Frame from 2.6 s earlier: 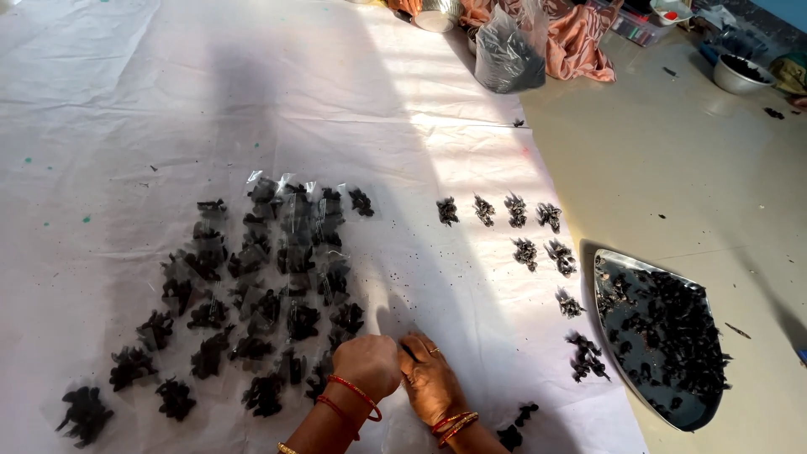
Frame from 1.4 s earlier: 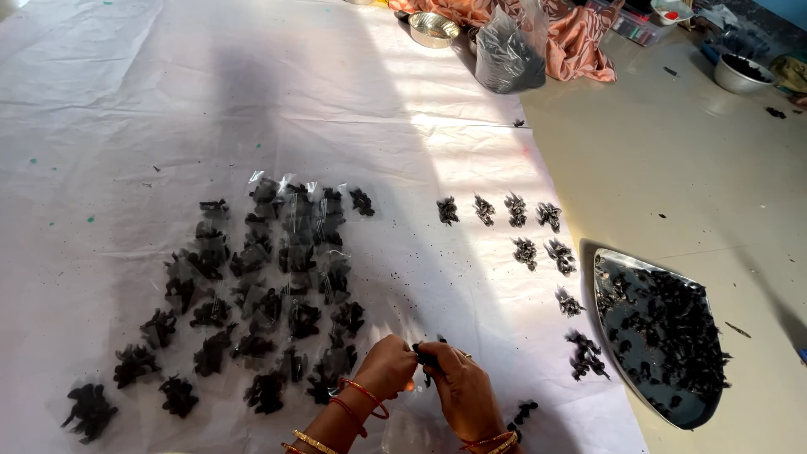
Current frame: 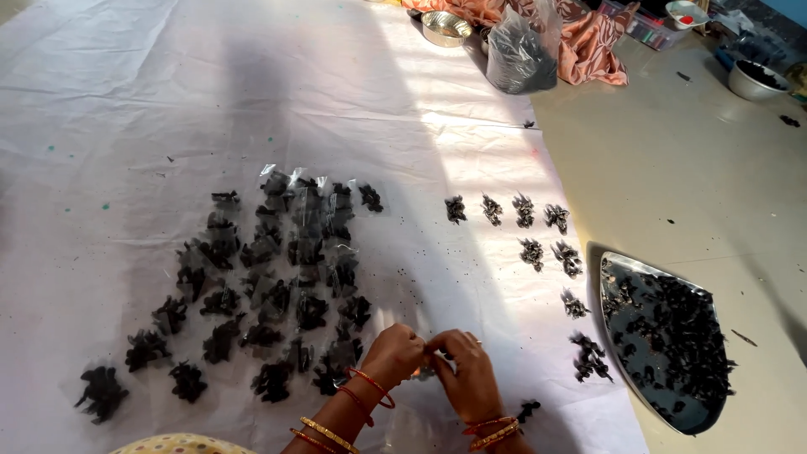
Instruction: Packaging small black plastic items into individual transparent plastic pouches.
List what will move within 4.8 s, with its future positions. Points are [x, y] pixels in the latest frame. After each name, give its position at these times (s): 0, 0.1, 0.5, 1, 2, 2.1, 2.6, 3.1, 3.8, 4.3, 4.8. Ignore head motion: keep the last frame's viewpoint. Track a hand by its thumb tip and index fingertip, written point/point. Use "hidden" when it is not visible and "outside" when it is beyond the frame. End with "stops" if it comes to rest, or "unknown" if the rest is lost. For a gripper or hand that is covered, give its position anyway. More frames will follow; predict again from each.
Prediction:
clear plastic pouch: [422, 370] [422, 368] [264, 313] [189, 372] [240, 363] stops
clear plastic pouch: hidden hidden [407, 428] [410, 413] [445, 336] [445, 340] [440, 401] [431, 350] hidden hidden hidden
bunch of small black plastic pieces: [567, 259] [567, 259] [567, 259] [567, 259] [567, 259] [567, 259] [567, 259] [567, 259] [567, 259] [577, 246] [567, 267]
bunch of small black plastic pieces: [425, 368] [425, 368] [265, 315] [240, 337] [197, 375] stops
left hand: [419, 342]/[413, 362] [417, 340]/[410, 362] [239, 286]/[249, 311] [205, 336]/[186, 345] [433, 325]/[425, 339] [431, 327]/[428, 336] [438, 381]/[428, 378] [430, 333]/[415, 347] [412, 331]/[401, 342] unknown
right hand: [437, 347]/[440, 347] [433, 351]/[434, 348] [461, 331]/[459, 329] [416, 420]/[429, 380] [454, 330]/[462, 321] [457, 331]/[467, 320] [450, 392]/[452, 373] [423, 351]/[427, 356] [586, 294]/[589, 281] [577, 283]/[571, 241] [566, 257]/[563, 251]

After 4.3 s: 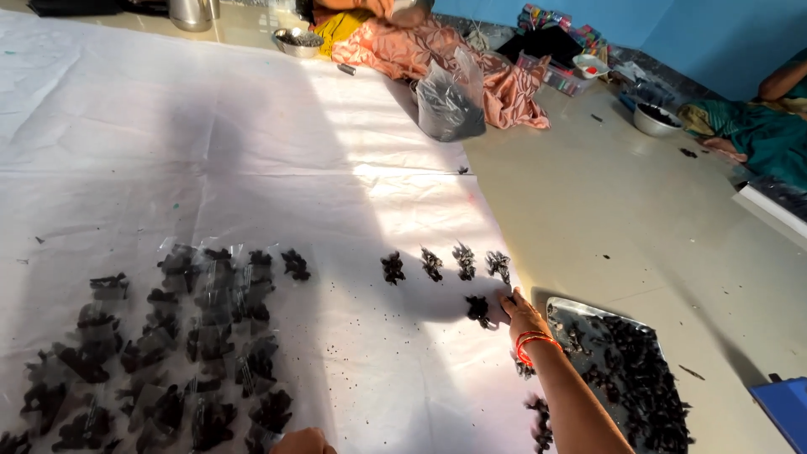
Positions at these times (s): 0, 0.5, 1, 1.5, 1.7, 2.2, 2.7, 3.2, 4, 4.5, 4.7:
bunch of small black plastic pieces: [507, 303] [495, 335] hidden hidden hidden outside outside outside outside outside outside
right hand: [511, 344]/[501, 297] [493, 323]/[490, 315] outside outside outside outside [349, 446]/[345, 449] outside outside outside outside

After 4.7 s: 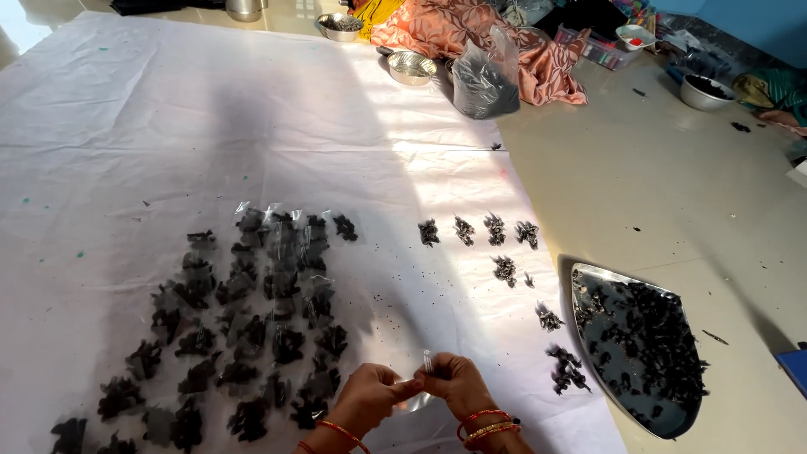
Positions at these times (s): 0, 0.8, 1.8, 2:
clear plastic pouch: [415, 386] [422, 389] [388, 399] hidden
left hand: [416, 384]/[392, 402] [415, 386]/[401, 396] [386, 376]/[376, 387] [379, 381]/[373, 393]
right hand: [416, 379]/[420, 378] [424, 370]/[427, 358] [400, 393]/[399, 397] [444, 343]/[435, 348]

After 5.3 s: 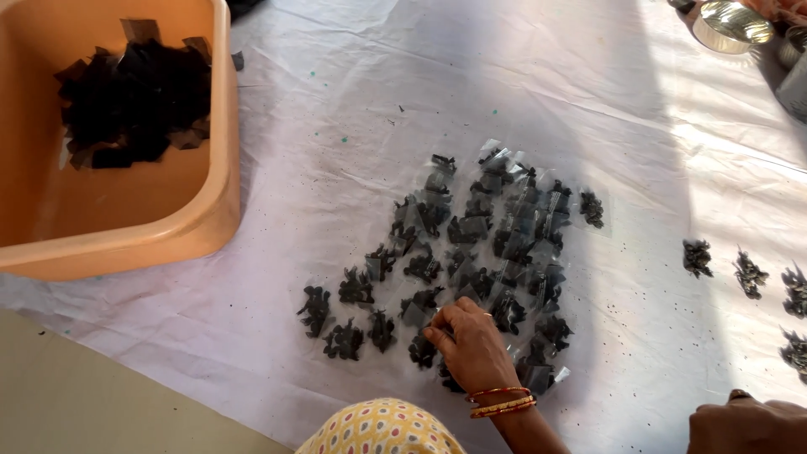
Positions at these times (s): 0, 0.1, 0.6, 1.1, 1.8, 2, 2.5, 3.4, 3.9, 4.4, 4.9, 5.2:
clear plastic pouch: [343, 340] [343, 340] [354, 331] [715, 374] [754, 421] [730, 419] [643, 384] [662, 352] [658, 347] [665, 352] [667, 351] [692, 366]
clear plastic pouch: hidden hidden hidden hidden outside outside outside [632, 414] [637, 422] [639, 425] [638, 424] [648, 421]
bunch of small black plastic pieces: [343, 340] [343, 340] [354, 331] [716, 374] [760, 424] [734, 421] [671, 423] [639, 413] stops
right hand: [425, 331]/[440, 331] [416, 326]/[429, 308] [368, 332]/[381, 324] [752, 409]/[751, 402] outside/[791, 440] [787, 443]/[759, 437] [730, 446]/[722, 447] [669, 438]/[647, 406] [685, 433]/[662, 407] [699, 424]/[685, 397] outside/[667, 442] [681, 409]/[683, 382]

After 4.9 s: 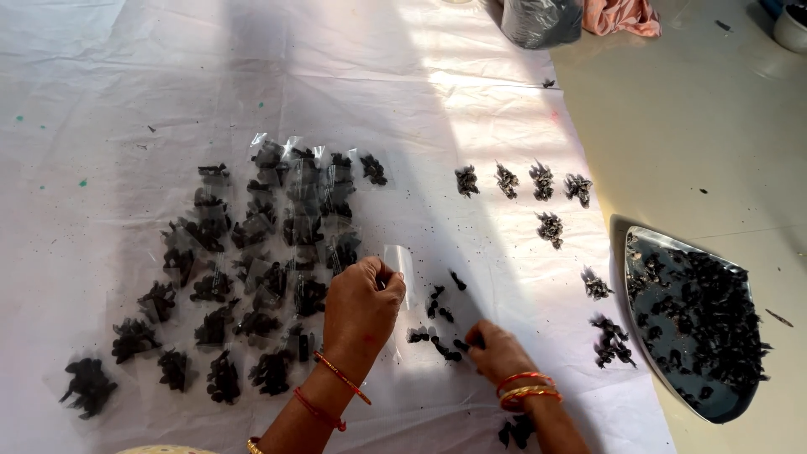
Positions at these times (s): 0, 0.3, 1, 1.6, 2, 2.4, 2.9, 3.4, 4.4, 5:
clear plastic pouch: [400, 271] [423, 274] [429, 293] [444, 314] [443, 339] [438, 342] [438, 344] [429, 351] [413, 292] [431, 328]
clear plastic pouch: [396, 338] [408, 332] [413, 335] [429, 360] hidden hidden hidden hidden hidden hidden
bunch of small black plastic pieces: [440, 325] [438, 322] hidden hidden hidden hidden [456, 327] [445, 334] [413, 294] [431, 331]
left hand: [400, 276]/[396, 291] [406, 271]/[409, 281] [420, 269]/[419, 281] [435, 299]/[427, 306] [454, 330]/[445, 319] [435, 331]/[440, 334] [433, 333]/[432, 346] [430, 320]/[432, 334] [403, 269]/[412, 274] [431, 296]/[431, 304]
right hand: [468, 346]/[464, 337] [460, 308]/[460, 286] [449, 300]/[453, 301] [470, 318]/[465, 323] [442, 342]/[451, 348] [446, 344]/[457, 352] [451, 338]/[448, 322] [448, 346]/[441, 326] [381, 403]/[376, 387] [444, 313]/[452, 306]

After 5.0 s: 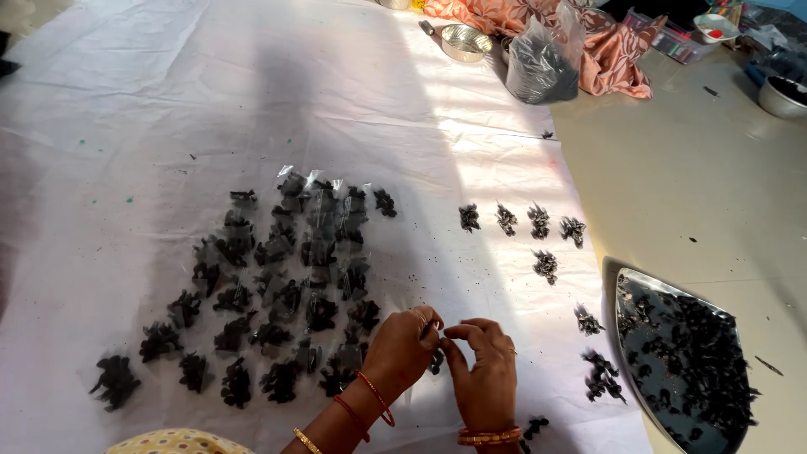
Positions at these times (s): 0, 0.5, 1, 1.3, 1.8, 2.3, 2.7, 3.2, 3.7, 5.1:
clear plastic pouch: [435, 357] [326, 366] [175, 380] [175, 380] [175, 380] [175, 380] [175, 380] [175, 380] [175, 380] hidden
clear plastic pouch: hidden [437, 318] [404, 265] [457, 323] [484, 348] [482, 348] [467, 331] [463, 348] [471, 342] hidden
bunch of small black plastic pieces: [435, 359] [325, 368] [175, 380] [175, 380] [175, 380] [175, 380] [175, 380] [175, 380] [175, 380] hidden
bunch of small black plastic pieces: [545, 266] [545, 266] [545, 266] [545, 266] [545, 266] [545, 266] [545, 266] [545, 266] [545, 266] [558, 251]
left hand: [436, 323]/[436, 331] [443, 258]/[439, 243] [393, 218]/[396, 197] [458, 270]/[447, 250] [479, 328]/[477, 339] [471, 318]/[471, 331] [467, 325]/[456, 340] [463, 323]/[445, 318] [470, 324]/[464, 336] [427, 332]/[417, 342]
right hand: [448, 340]/[456, 333] [429, 368]/[435, 339] [439, 334]/[408, 329] [489, 310]/[482, 309] [503, 326]/[500, 332] [503, 327]/[508, 321] [467, 345]/[489, 317] [471, 343]/[482, 329] [464, 345]/[479, 331] [561, 272]/[551, 241]

